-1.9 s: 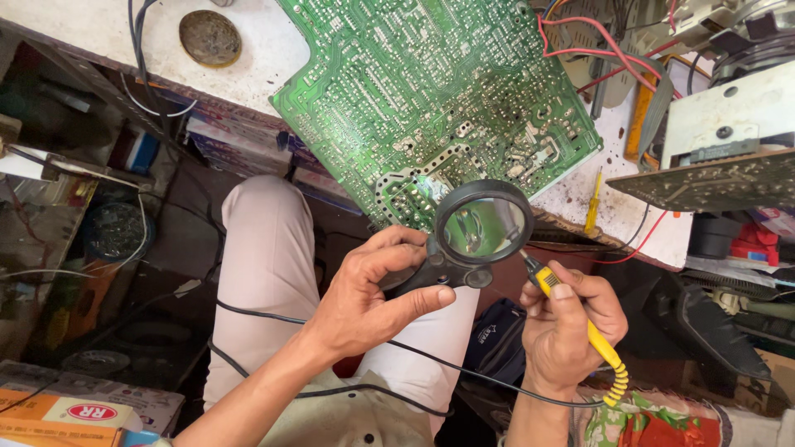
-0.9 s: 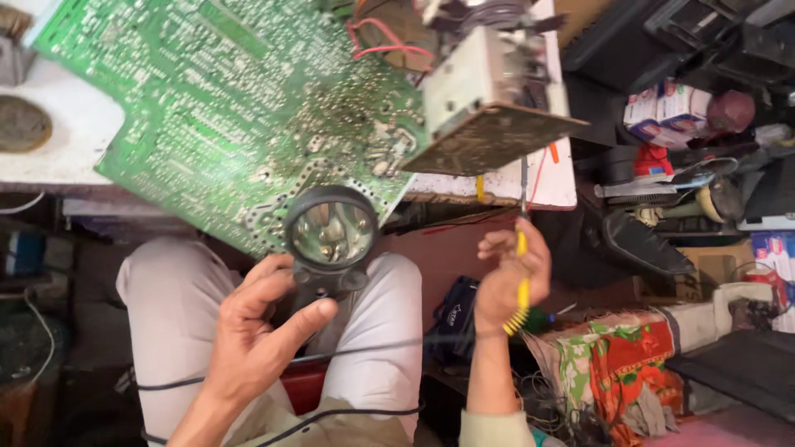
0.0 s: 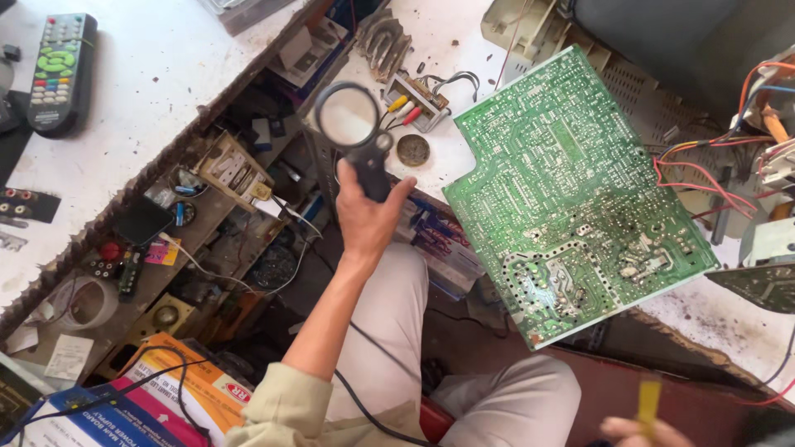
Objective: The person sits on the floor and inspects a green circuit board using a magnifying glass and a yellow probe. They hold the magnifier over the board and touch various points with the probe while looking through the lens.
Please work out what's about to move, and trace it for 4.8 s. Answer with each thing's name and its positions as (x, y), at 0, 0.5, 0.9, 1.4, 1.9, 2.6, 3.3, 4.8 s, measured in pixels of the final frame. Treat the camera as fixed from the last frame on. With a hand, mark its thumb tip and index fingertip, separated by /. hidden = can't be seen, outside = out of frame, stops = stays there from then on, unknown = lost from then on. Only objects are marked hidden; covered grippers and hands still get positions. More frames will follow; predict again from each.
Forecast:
black magnifying glass: (358, 139) (403, 115) (372, 145) (362, 177) (389, 196) (372, 154) (386, 160) (576, 320)
yellow soldering iron: (626, 366) (556, 321) (515, 255) (475, 244) (453, 258) (547, 355) (692, 404) (651, 348)
small yellow screwdriver: (585, 303) (506, 286) (463, 236) (430, 221) (425, 234) (480, 316) (635, 346) (621, 302)
left hand: (410, 178)/(372, 162) (429, 166)/(392, 139) (414, 192)/(386, 165) (415, 231)/(387, 200) (418, 241)/(391, 212) (409, 209)/(378, 181) (431, 216)/(409, 205) (558, 367)/(531, 341)

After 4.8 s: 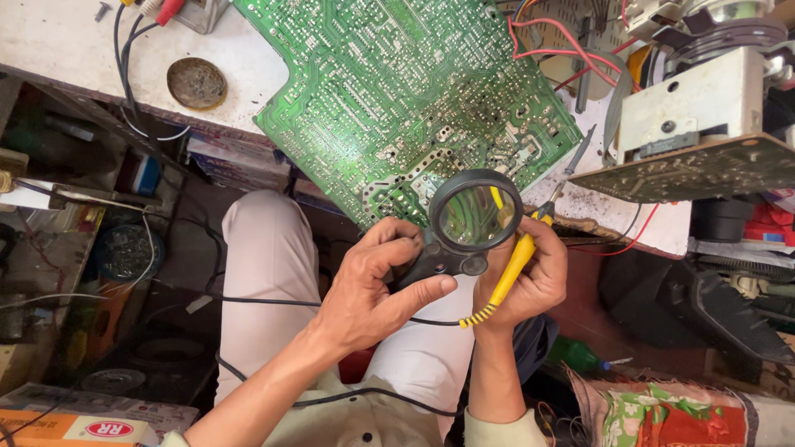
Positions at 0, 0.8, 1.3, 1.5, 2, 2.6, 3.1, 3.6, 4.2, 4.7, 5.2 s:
yellow soldering iron: (533, 235) (540, 239) (535, 235) (526, 237) (528, 241) (536, 244) (520, 241) (518, 242) (515, 242) (527, 262) (616, 220)
small yellow screwdriver: (499, 201) (505, 205) (505, 202) (488, 199) (490, 203) (498, 206) (477, 206) (477, 204) (469, 208) (498, 211) (598, 190)
right hand: (506, 225)/(524, 221) (513, 224)/(530, 224) (511, 223)/(527, 222) (501, 225)/(517, 224) (501, 226)/(519, 226) (507, 228)/(522, 231) (494, 234)/(510, 233) (487, 233)/(509, 233) (473, 239)/(503, 232) (506, 238)/(534, 243) (602, 203)/(620, 205)

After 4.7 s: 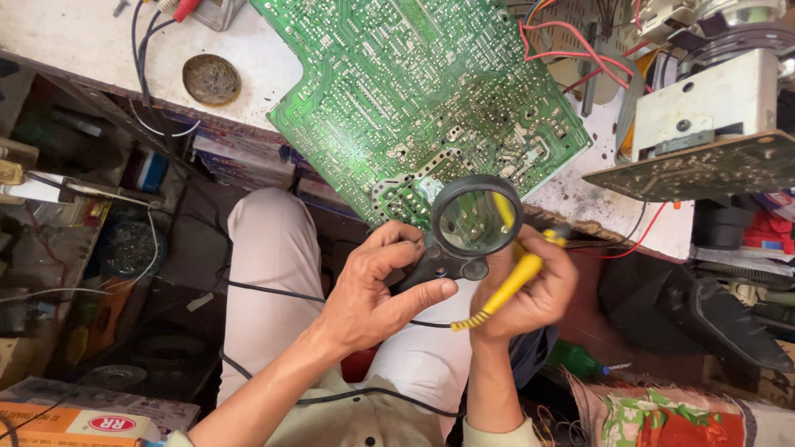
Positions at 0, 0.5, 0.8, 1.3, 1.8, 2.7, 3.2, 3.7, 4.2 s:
yellow soldering iron: (532, 263) (618, 224) (650, 301) (619, 312) (583, 274) (582, 269) (586, 259) (579, 275) (560, 287)
small yellow screwdriver: (504, 211) (601, 193) (594, 209) stops
right hand: (511, 239)/(539, 245) (605, 206)/(623, 209) (657, 288)/(662, 267) (641, 324)/(635, 299) (590, 258)/(576, 262) (589, 252)/(573, 253) (589, 248)/(577, 245) (579, 260)/(575, 255) (558, 270)/(559, 261)

